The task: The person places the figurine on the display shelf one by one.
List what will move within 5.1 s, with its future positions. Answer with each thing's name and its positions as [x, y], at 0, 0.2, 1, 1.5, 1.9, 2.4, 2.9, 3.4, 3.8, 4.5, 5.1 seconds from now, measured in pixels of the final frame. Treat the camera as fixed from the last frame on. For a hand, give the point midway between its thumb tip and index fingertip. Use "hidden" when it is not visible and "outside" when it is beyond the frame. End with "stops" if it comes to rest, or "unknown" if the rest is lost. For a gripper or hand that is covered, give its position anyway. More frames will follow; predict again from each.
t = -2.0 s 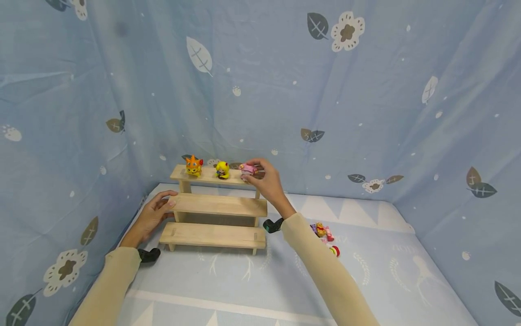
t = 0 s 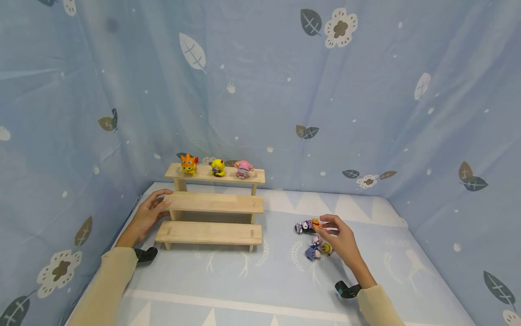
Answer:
purple figurine with black ears: [304, 227] [304, 227] [304, 228] [303, 228] [302, 229] [299, 229] [304, 222] [303, 216] [300, 212] [289, 205] [276, 201]
right hand: [317, 225] [321, 232] [310, 227] [302, 225] [300, 226] [299, 229] [301, 223] [301, 217] [299, 214] [287, 206] [274, 202]

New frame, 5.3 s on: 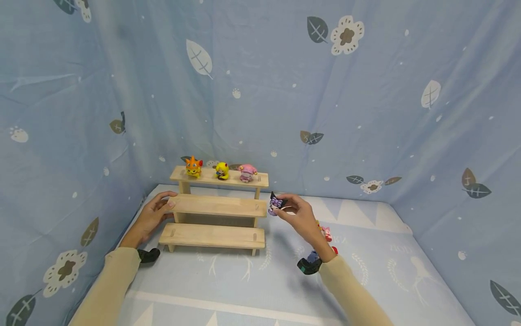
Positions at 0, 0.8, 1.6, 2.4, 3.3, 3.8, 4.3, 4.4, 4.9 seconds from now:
purple figurine with black ears: [275, 204] [258, 205] [240, 205] [219, 205] [199, 201] [190, 198] stops
right hand: [273, 205] [255, 206] [238, 205] [217, 205] [196, 202] [186, 200] [183, 198] [183, 198] [196, 197]

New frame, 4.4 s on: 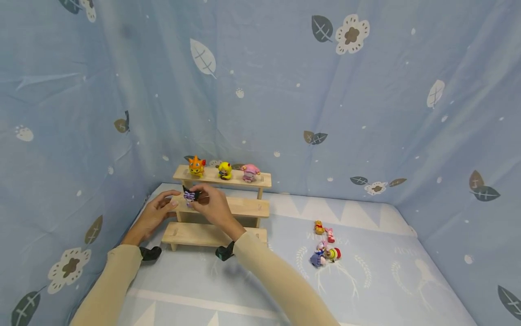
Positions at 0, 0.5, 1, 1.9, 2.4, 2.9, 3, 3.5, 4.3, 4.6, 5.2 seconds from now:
right hand: [186, 197] [198, 196] [228, 199] [282, 213] [303, 225] [318, 235] [320, 237] [324, 243] [328, 250] [329, 251] [324, 256]

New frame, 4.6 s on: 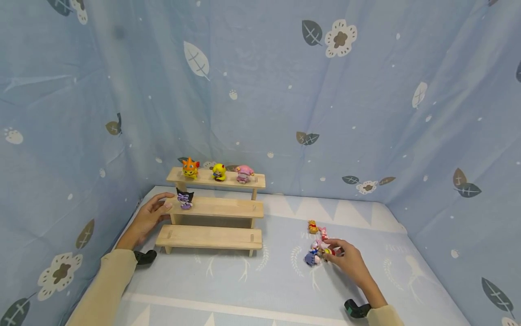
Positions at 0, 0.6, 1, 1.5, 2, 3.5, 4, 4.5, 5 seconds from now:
yellow figurine with red trim: [327, 252] [327, 253] [327, 254] [330, 252] [333, 246] [325, 228] [313, 223] [296, 220] [282, 218]
right hand: [322, 250] [318, 254] [322, 255] [321, 255] [330, 244] [320, 225] [311, 221] [294, 217] [279, 215]

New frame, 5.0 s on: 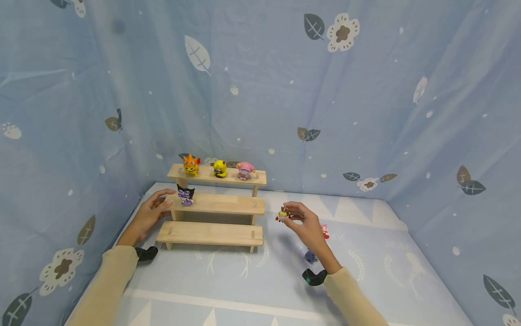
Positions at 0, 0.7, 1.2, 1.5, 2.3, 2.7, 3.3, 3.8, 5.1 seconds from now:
yellow figurine with red trim: [283, 215] [266, 210] [253, 208] [246, 207] [229, 203] [221, 201] stops
right hand: [280, 212] [263, 208] [251, 206] [243, 206] [225, 201] [217, 199] [213, 198] [214, 198] [280, 215]

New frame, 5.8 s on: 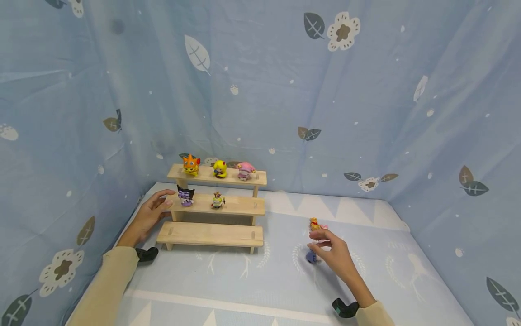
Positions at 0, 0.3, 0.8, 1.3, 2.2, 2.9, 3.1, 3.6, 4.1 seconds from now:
right hand: [307, 241] [310, 251] [314, 251] [314, 252] [308, 258] stops

